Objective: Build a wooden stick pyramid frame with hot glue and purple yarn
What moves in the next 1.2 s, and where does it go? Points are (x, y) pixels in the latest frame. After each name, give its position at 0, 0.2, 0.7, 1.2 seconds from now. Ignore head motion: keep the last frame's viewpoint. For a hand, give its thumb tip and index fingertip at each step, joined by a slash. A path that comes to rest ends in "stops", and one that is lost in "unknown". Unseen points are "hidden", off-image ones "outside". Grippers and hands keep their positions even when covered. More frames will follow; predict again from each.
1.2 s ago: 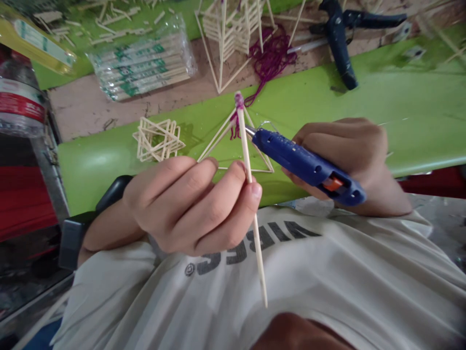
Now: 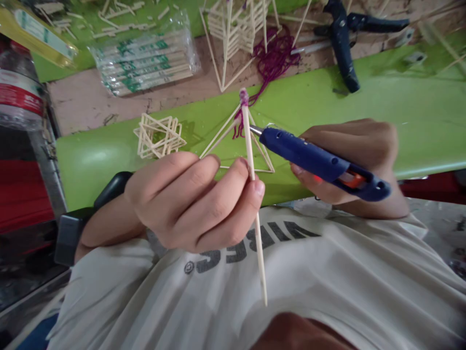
blue hot glue gun: (319, 161) (317, 161) (308, 164) (303, 163)
left hand: (254, 174)/(259, 182) (245, 173)/(259, 186) (234, 173)/(249, 193) (228, 183)/(223, 167)
right hand: (298, 166)/(304, 169) (297, 165)/(305, 168) (291, 169)/(296, 167) (285, 172)/(287, 164)

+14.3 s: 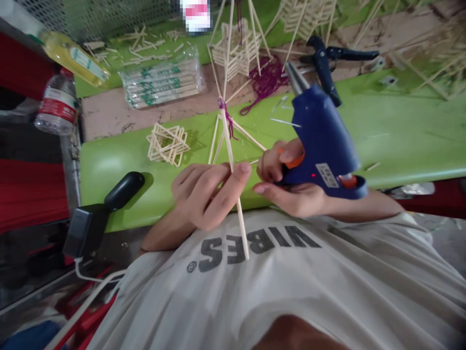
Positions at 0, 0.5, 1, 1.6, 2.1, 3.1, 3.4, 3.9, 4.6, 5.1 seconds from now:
blue hot glue gun: (320, 141) (335, 164) (353, 194) outside hidden hidden outside (390, 205) (309, 231) (282, 220)
long wooden stick: (234, 181) (248, 177) (252, 175) (302, 150) (324, 136) (318, 133) (303, 162) (270, 176) (239, 188) (234, 189)
stick pyramid frame with purple yarn: (233, 141) (235, 143) (234, 148) (239, 149) (241, 138) (233, 145) (231, 158) (232, 161) (234, 169) (234, 169)
left hand: (232, 177)/(253, 168) (244, 181)/(262, 154) (241, 176)/(243, 150) (225, 155)/(223, 146) (229, 156)/(224, 143) (236, 164)/(234, 154) (241, 167)/(238, 158) (264, 213)/(267, 204) (251, 193)/(237, 203) (250, 193)/(223, 186)

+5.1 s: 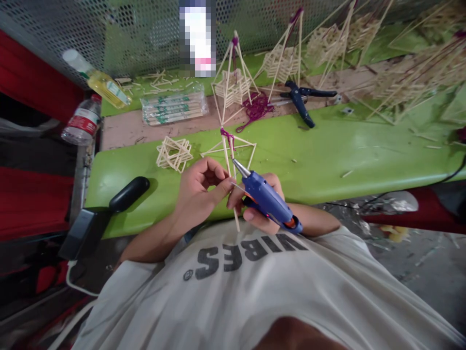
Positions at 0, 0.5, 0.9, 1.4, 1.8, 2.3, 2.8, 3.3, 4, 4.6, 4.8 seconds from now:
blue hot glue gun: (267, 199) (326, 99) (292, 51) (265, 62) (264, 68) (262, 75) (286, 71) (276, 79) (263, 95) (254, 113) (252, 116)
long wooden stick: (231, 181) (210, 159) (191, 138) (198, 114) (216, 96) (228, 99) (251, 82) (270, 165) (238, 185) (245, 178) (242, 180)
stick pyramid frame with purple yarn: (232, 156) (232, 156) (232, 156) (232, 156) (232, 156) (232, 156) (232, 156) (220, 162) (217, 164) (210, 161) (208, 161)
left hand: (243, 182)/(222, 179) (205, 170)/(201, 159) (183, 137)/(193, 134) (200, 109)/(198, 116) (219, 103)/(219, 107) (223, 96)/(222, 95) (211, 149)/(207, 145) (212, 139)/(215, 139) (221, 128)/(218, 131) (215, 121)/(210, 126) (214, 121)/(208, 126)
right hand: (240, 228)/(252, 198) (290, 126)/(296, 109) (264, 68)/(261, 71) (237, 85)/(246, 86) (226, 85)/(243, 82) (226, 84)/(235, 91) (246, 78)/(253, 78) (250, 96)/(245, 93) (226, 130)/(237, 111) (216, 142)/(240, 123) (224, 136)/(241, 123)

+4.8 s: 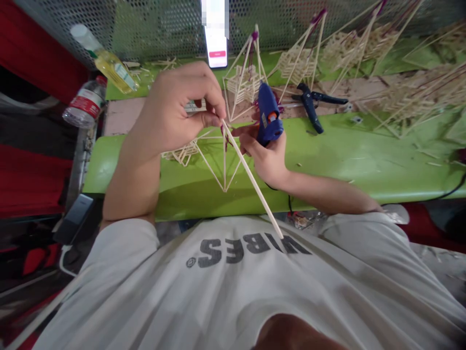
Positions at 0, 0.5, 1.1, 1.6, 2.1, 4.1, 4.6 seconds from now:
blue hot glue gun: (268, 115) (271, 98) (271, 94) (295, 103) (272, 132) (296, 111) (294, 113)
long wooden stick: (252, 178) (257, 189) (240, 202) (240, 196) (227, 189) (278, 149) (276, 148)
stick pyramid frame with purple yarn: (222, 156) (228, 154) (234, 163) (231, 158) (229, 149) (221, 155) (221, 155)
left hand: (231, 115)/(224, 120) (230, 118)/(228, 122) (235, 130)/(228, 134) (228, 123)/(220, 127) (221, 124)/(218, 119) unknown
right hand: (237, 132)/(255, 120) (244, 117)/(255, 105) (245, 113)/(247, 112) (278, 116)/(265, 129) (259, 148)/(253, 151) (267, 124)/(270, 126) (265, 126)/(268, 128)

